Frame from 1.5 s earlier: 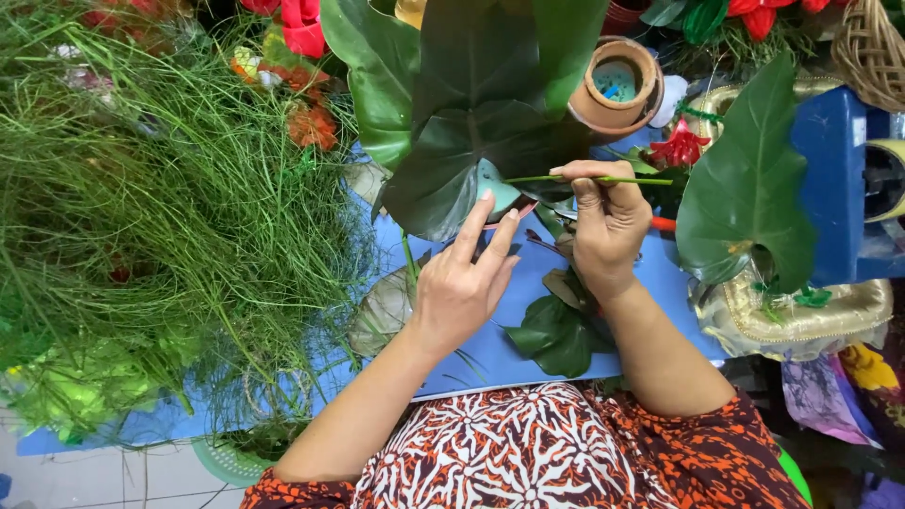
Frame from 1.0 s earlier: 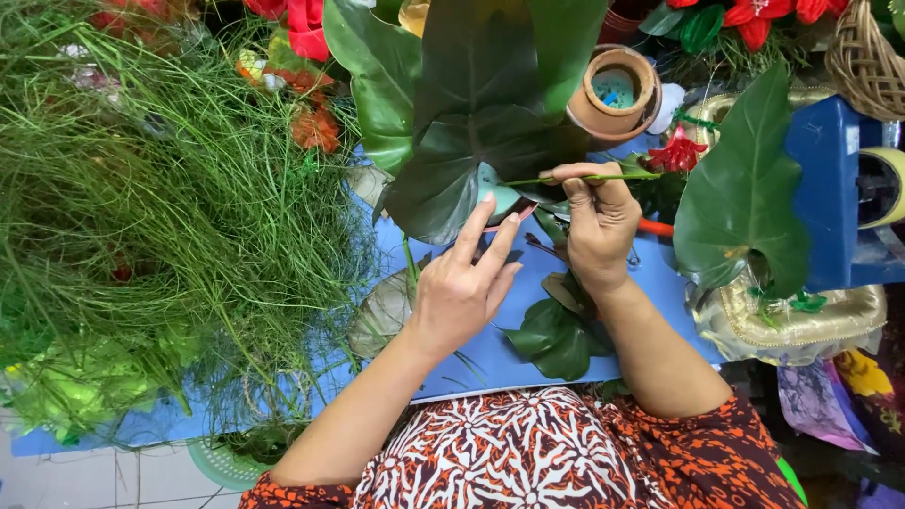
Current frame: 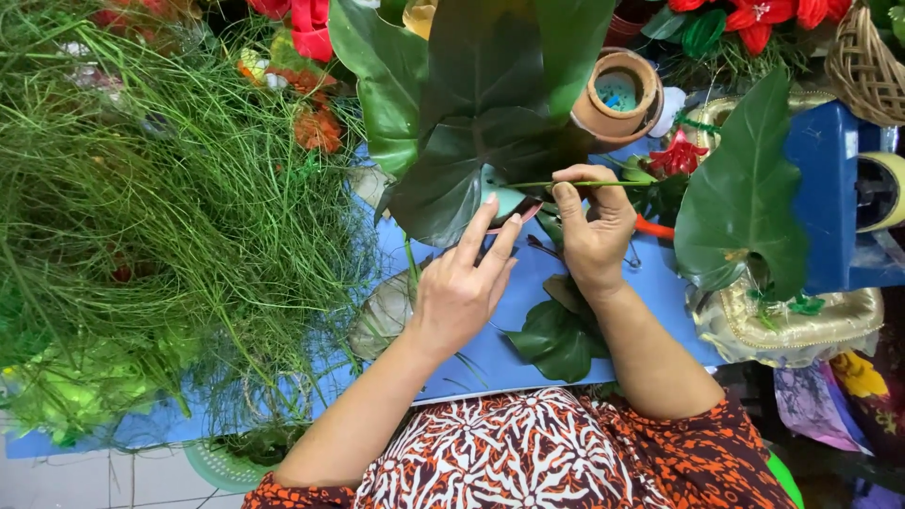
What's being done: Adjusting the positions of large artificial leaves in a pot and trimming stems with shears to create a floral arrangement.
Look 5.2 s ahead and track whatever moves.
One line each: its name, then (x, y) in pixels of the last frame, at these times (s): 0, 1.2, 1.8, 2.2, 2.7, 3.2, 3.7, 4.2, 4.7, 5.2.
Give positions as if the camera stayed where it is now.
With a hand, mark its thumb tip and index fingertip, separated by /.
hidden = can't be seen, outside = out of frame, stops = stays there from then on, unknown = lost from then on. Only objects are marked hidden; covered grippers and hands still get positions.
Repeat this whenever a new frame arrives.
thick green stem with leafy nodes: (412, 260) (412, 260) (412, 260) (412, 260) (412, 260) (403, 259) (371, 237) (193, 215) (278, 198) (341, 202)
orange-handled shears: (648, 226) (648, 226) (648, 226) (648, 226) (648, 226) (609, 257) (616, 271) (617, 256) (634, 262) (547, 308)
left hand: (508, 253)/(518, 217) (515, 264)/(519, 220) (508, 252)/(525, 217) (466, 275)/(463, 261) (428, 266)/(401, 258) (402, 274)/(389, 267) (376, 295)/(377, 281) (295, 297)/(291, 277) (347, 276)/(347, 269) (382, 273)/(377, 255)
right hand: (558, 182)/(560, 173) (551, 184)/(551, 181) (667, 186)/(658, 140) (745, 184)/(730, 140) (599, 278)/(629, 219) (599, 281)/(624, 218) (610, 297)/(623, 224) (616, 278)/(631, 220) (636, 288)/(650, 227) (541, 325)/(522, 273)

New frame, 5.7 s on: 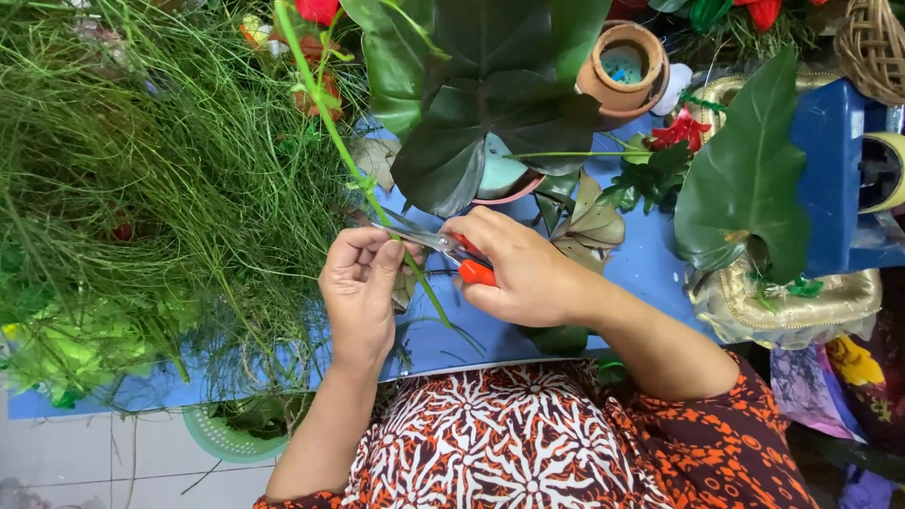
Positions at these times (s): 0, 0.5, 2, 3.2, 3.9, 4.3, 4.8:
thick green stem with leafy nodes: (353, 167) (374, 166) (266, 174) stops
orange-handled shears: (458, 254) (455, 256) (439, 260) (498, 255) (490, 261) (491, 263) (492, 270)
short smooth green stem piece: hidden hidden (427, 283) (342, 194) (360, 186) (368, 190) (374, 192)
left hand: (395, 240)/(388, 236) (411, 254)/(409, 244) (400, 262)/(399, 256) (294, 188)/(277, 180) (329, 179)/(313, 157) (340, 177)/(327, 154) (346, 179)/(334, 158)
right hand: (462, 284)/(443, 237) (453, 281)/(437, 240) (447, 285)/(431, 258) (500, 288)/(481, 255) (501, 291)/(480, 266) (501, 291)/(486, 273) (500, 295)/(491, 282)

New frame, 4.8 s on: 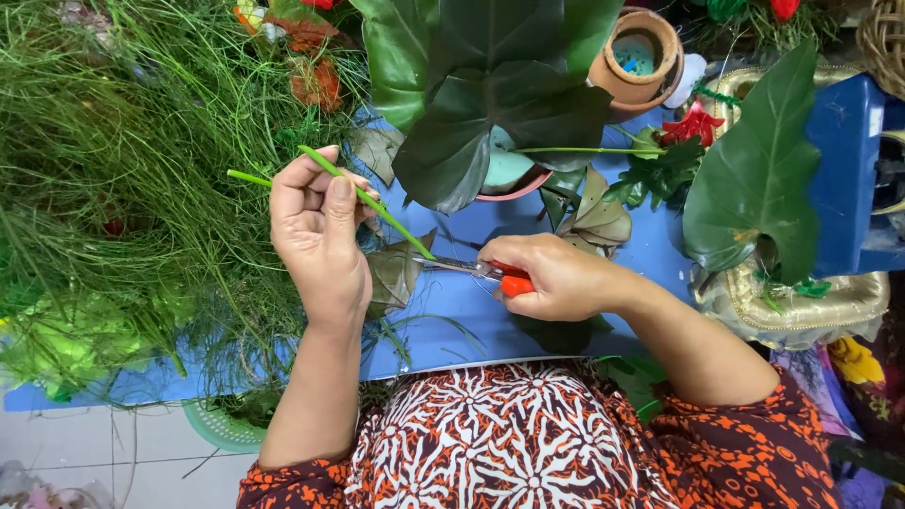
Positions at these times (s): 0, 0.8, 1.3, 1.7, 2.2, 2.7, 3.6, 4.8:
thick green stem with leafy nodes: (252, 178) (252, 178) (252, 178) (252, 178) (302, 185) (262, 169) (239, 105) (426, 253)
orange-handled shears: (493, 273) (541, 278) (572, 260) (565, 256) (565, 254) (555, 250) (509, 190) (473, 217)
short smooth green stem piece: (369, 201) (378, 235) (470, 239) stops
left hand: (342, 175)/(329, 152) (343, 211)/(334, 200) (434, 236)/(428, 229) (356, 220)/(352, 212) (287, 186)/(262, 182) (231, 166)/(237, 163) (174, 97)/(196, 116) (422, 206)/(413, 209)
right hand: (501, 295)/(492, 281) (545, 301)/(543, 281) (571, 285)/(561, 256) (568, 281)/(559, 254) (563, 276)/(559, 247) (555, 273)/(524, 230) (506, 228)/(484, 171) (462, 250)/(440, 204)

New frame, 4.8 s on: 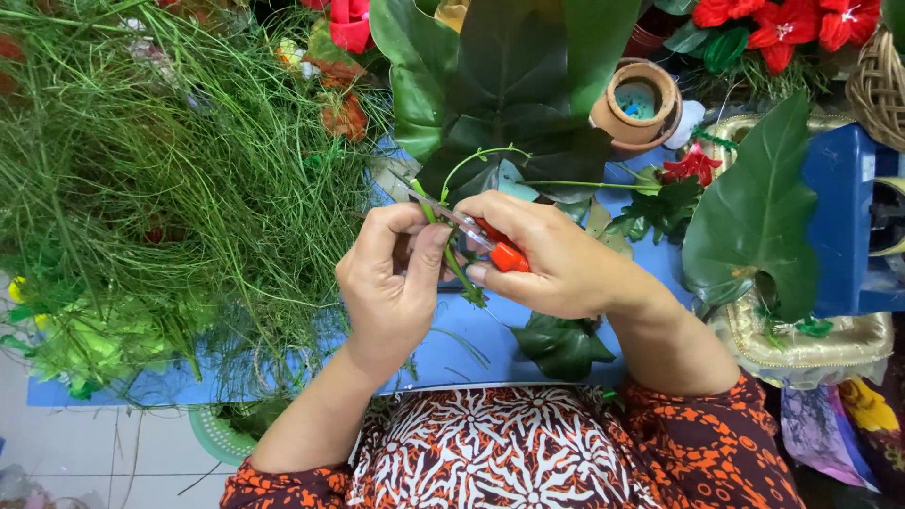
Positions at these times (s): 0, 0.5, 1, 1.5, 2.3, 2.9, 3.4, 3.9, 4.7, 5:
thick green stem with leafy nodes: (444, 243) (448, 232) (422, 243) (376, 242) (379, 215) (373, 216) (319, 194) (387, 168) (476, 170) (477, 178)
orange-handled shears: (482, 238) (481, 219) (453, 240) (454, 230) (458, 232) (460, 214) (491, 285) (606, 248) (604, 223) (604, 223)
left hand: (437, 225)/(429, 228) (433, 221)/(432, 229) (410, 246)/(407, 255) (339, 231)/(352, 228) (360, 225)/(360, 215) (333, 223)/(332, 213) (270, 201)/(261, 201) (338, 171)/(310, 152) (446, 185)/(439, 183) (450, 186)/(444, 184)
right hand: (471, 267)/(453, 225) (468, 257)/(451, 229) (442, 276)/(433, 254) (461, 280)/(446, 248) (452, 287)/(454, 273) (458, 271)/(462, 259) (518, 349)/(498, 323) (590, 311)/(582, 259) (582, 244)/(626, 199) (597, 207)/(616, 186)

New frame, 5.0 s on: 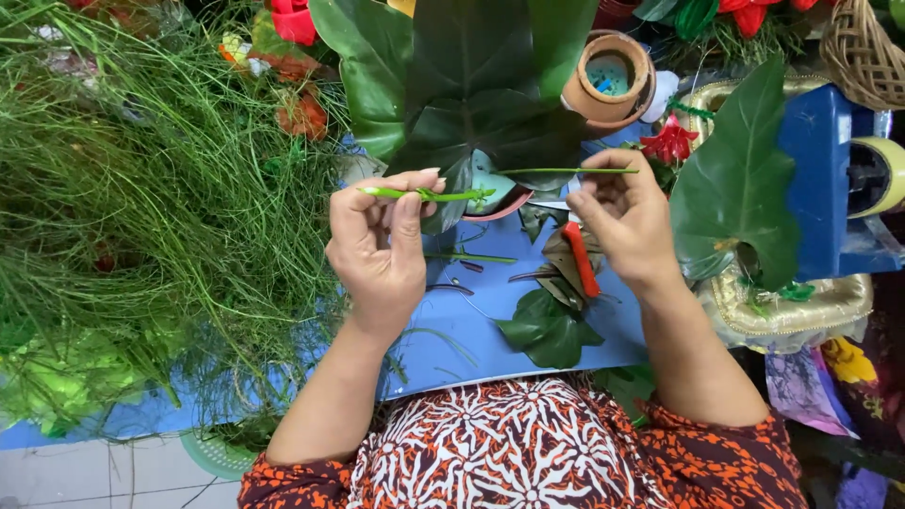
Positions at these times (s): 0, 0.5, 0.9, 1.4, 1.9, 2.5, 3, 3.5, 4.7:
thin green stem: (567, 171) (566, 174) (570, 167) (568, 166) (566, 174) (566, 176) (678, 166) hidden hidden
thick green stem with leafy nodes: (427, 195) (446, 194) (460, 196) (453, 195) (473, 204) (472, 191) (475, 188) (473, 179) (558, 143)
left hand: (412, 191)/(405, 188) (442, 193)/(436, 182) (456, 196)/(462, 191) (453, 198)/(457, 190) (490, 201)/(490, 180) (493, 188)/(488, 176) (495, 188)/(484, 184) (496, 186)/(479, 185) (495, 209)/(495, 194)
right hand: (572, 193)/(591, 169) (544, 175)/(539, 163) (552, 163)/(539, 165) (544, 165)/(541, 164) (539, 171)/(534, 168) (545, 171)/(540, 171) (644, 159)/(645, 160) (627, 168)/(639, 141) (555, 137)/(551, 134)

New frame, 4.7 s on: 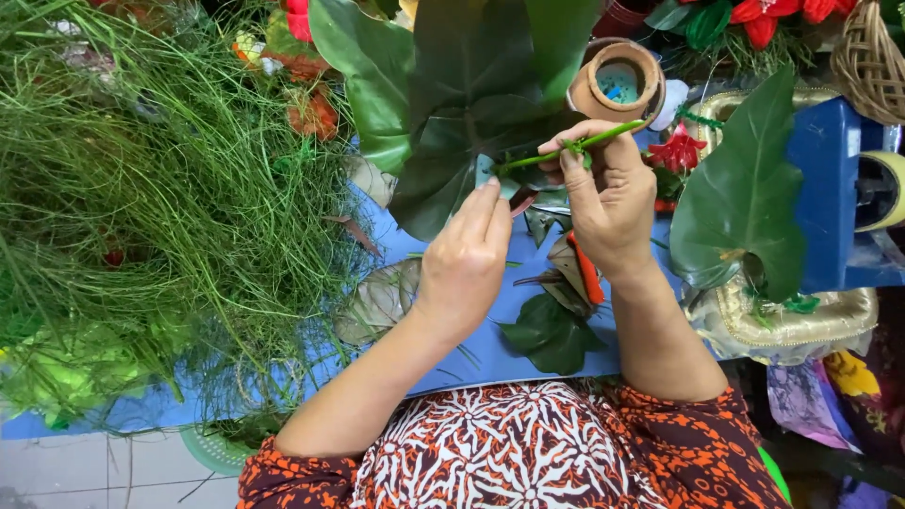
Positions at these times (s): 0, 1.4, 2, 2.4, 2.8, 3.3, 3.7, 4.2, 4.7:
thick green stem with leafy nodes: (568, 150) (585, 147) (564, 160) (592, 130) (605, 143) (580, 152) (582, 153) (580, 153) (573, 152)
right hand: (566, 144)/(562, 141) (600, 138)/(590, 138) (590, 180)/(580, 163) (592, 176)/(585, 144) (576, 152)/(570, 144) (545, 164)/(553, 150) (544, 161)/(553, 153) (544, 160)/(546, 152) (539, 160)/(539, 150)

